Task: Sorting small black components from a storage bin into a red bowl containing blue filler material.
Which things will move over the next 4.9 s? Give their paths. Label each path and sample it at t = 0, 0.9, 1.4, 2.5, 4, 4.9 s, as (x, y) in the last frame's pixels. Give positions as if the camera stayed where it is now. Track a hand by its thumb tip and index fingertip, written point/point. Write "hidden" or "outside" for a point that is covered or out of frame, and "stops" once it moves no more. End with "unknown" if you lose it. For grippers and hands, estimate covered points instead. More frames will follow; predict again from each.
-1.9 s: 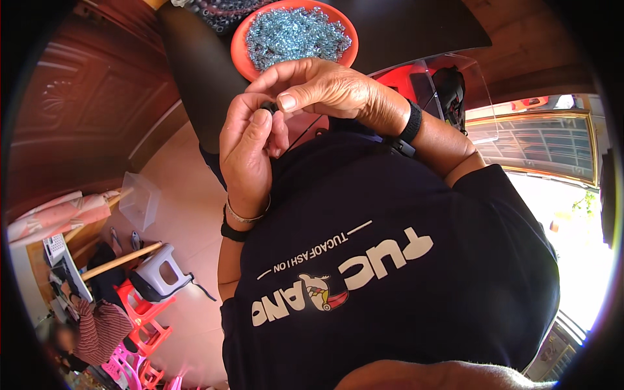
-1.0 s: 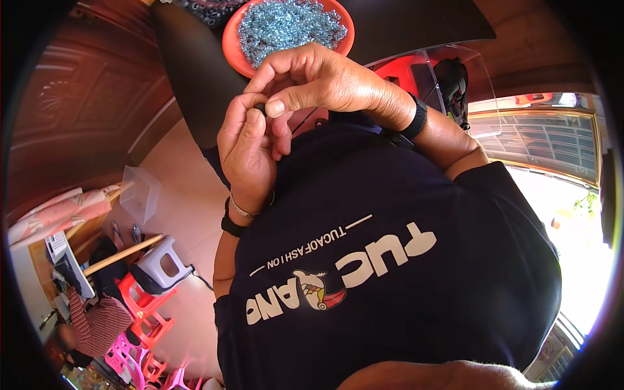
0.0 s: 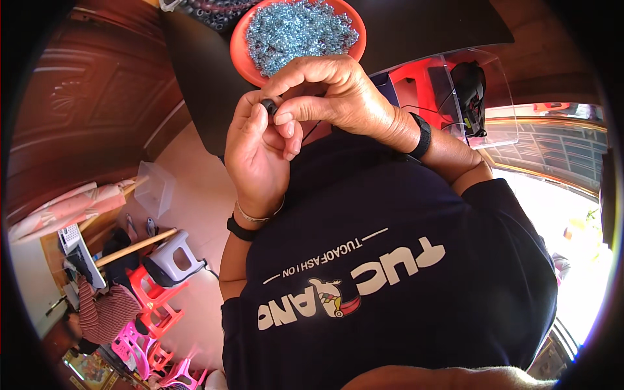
small black hollow component: (268, 106) (274, 103) (276, 103) (289, 125) (284, 128) (301, 164)
left hand: (252, 106)/(277, 99) (260, 105)/(280, 97) (264, 104)/(282, 98) (279, 119)/(296, 116) (269, 127)/(286, 122) (282, 170)/(299, 165)
right hand: (284, 115)/(273, 99) (294, 105)/(283, 99) (294, 104)/(287, 99) (300, 133)/(284, 123) (297, 135)/(298, 120) (320, 170)/(306, 153)

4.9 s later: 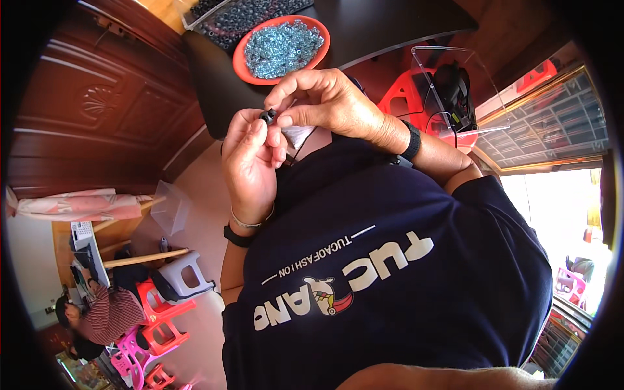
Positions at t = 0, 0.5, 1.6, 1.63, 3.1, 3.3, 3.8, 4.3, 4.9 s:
small black hollow component: (268, 116) (267, 107) (267, 55) (272, 42) hidden hidden hidden hidden hidden
small black hollow component: hidden hidden hidden hidden (232, 18) (233, 31) (233, 38) (233, 42) (236, 45)
left hand: (253, 118)/(269, 120) (255, 105)/(269, 108) (254, 77)/(267, 81) (252, 79)/(264, 83) (217, 36)/(238, 30) (218, 35)/(242, 32) (218, 41)/(235, 41) (220, 44)/(240, 41) (224, 48)/(244, 45)
right hand: (284, 121)/(271, 107) (278, 114)/(275, 102) (279, 54)/(283, 46) (283, 40)/(286, 32) (243, 19)/(228, 12) (244, 35)/(231, 26) (242, 45)/(234, 35) (243, 46)/(230, 36) (244, 52)/(233, 40)

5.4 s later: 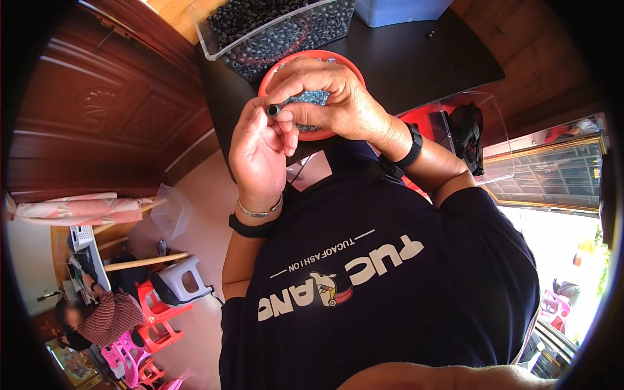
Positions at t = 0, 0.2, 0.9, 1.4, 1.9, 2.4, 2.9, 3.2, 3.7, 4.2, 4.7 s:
small black hollow component: (273, 110) (272, 113) (279, 116) (275, 124) (271, 136) (270, 134) (271, 135) (272, 136) (271, 135) (273, 137) (287, 138)
small translucent blue insert: hidden hidden hidden hidden hidden hidden hidden hidden hidden (308, 99) (286, 133)
left hand: (255, 108)/(277, 104) (254, 112)/(276, 104) (265, 115)/(286, 107) (263, 124)/(278, 116) (262, 138)/(273, 132) (264, 136)/(274, 132) (264, 137)/(276, 132) (265, 138)/(276, 133) (263, 137)/(276, 133) (267, 138)/(277, 132) (280, 138)/(290, 133)
right hand: (284, 119)/(270, 103) (284, 122)/(273, 108) (286, 127)/(276, 109) (285, 126)/(277, 111) (331, 89)/(328, 82) (320, 92)/(321, 85) (312, 89)/(312, 85) (316, 86)/(315, 81) (317, 102)/(315, 95) (312, 105)/(312, 99) (296, 133)/(297, 124)

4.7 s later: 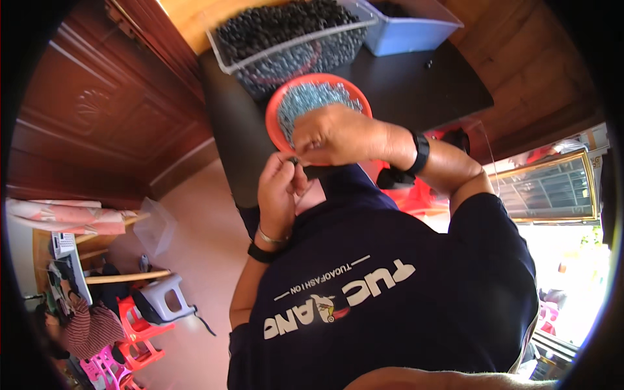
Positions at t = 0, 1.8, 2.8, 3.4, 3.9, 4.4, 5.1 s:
small black hollow component: (293, 161) (282, 151) (261, 170) (261, 169) stops
left hand: (287, 161)/(296, 156) (276, 150)/(288, 140) (251, 170)/(268, 172) (252, 169)/(267, 171) stops
right hand: (305, 157)/(307, 149) (292, 149)/(289, 142) (238, 50)/(241, 40) (314, 16)/(307, 13) (319, 11)/(312, 8) (274, 27)/(270, 26) (277, 4)/(275, 8)

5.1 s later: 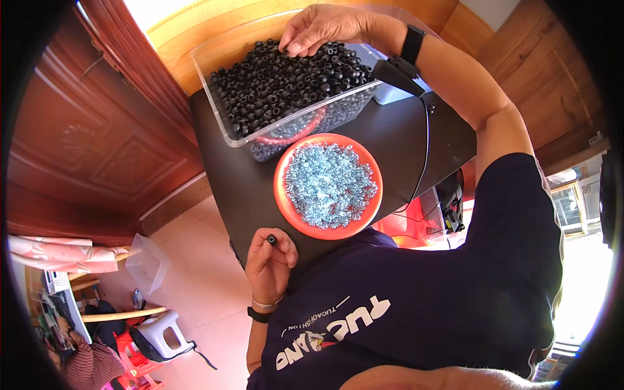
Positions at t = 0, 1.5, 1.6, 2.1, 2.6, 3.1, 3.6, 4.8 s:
small black hollow component: (271, 239) (316, 228) (317, 231) (316, 236) (315, 233) (312, 233) (310, 240) (325, 249)
tiny black cap: (285, 50) (322, 217) (319, 218) (316, 226) (318, 227) (314, 230) hidden hidden
left hand: (264, 242)/(278, 240) (306, 231)/(321, 227) (307, 234)/(322, 229) (307, 240)/(320, 233) (307, 236)/(318, 228) (306, 235)/(315, 227) (304, 243)/(315, 234) (322, 251)/(333, 243)
right hand: (289, 51)/(284, 52) (330, 220)/(316, 212) (327, 221)/(314, 214) (322, 223)/(311, 222) (324, 227)/(322, 226) (318, 229)/(319, 229) (319, 241)/(297, 226) (334, 254)/(309, 238)

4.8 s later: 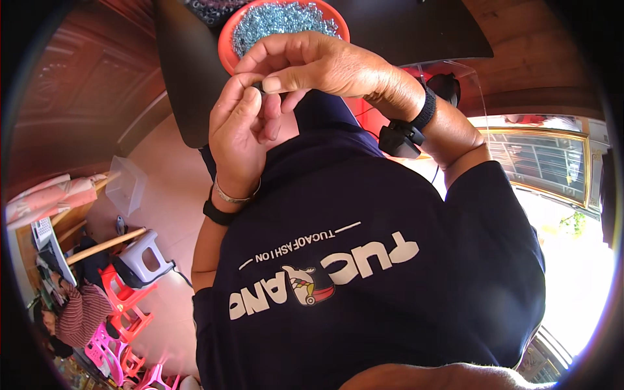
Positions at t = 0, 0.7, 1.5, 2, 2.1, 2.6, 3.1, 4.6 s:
small black hollow component: hidden hidden hidden hidden hidden hidden outside (246, 62)
left hand: (251, 86)/(272, 84) (248, 91)/(266, 87) (245, 96)/(261, 93) (231, 89)/(247, 91) (229, 89)/(245, 91) (223, 93)/(235, 96) (222, 93)/(235, 93) (228, 62)/(251, 62)
right hand: (268, 92)/(240, 76) (274, 93)/(263, 84) (261, 90)/(255, 90) outside unknown

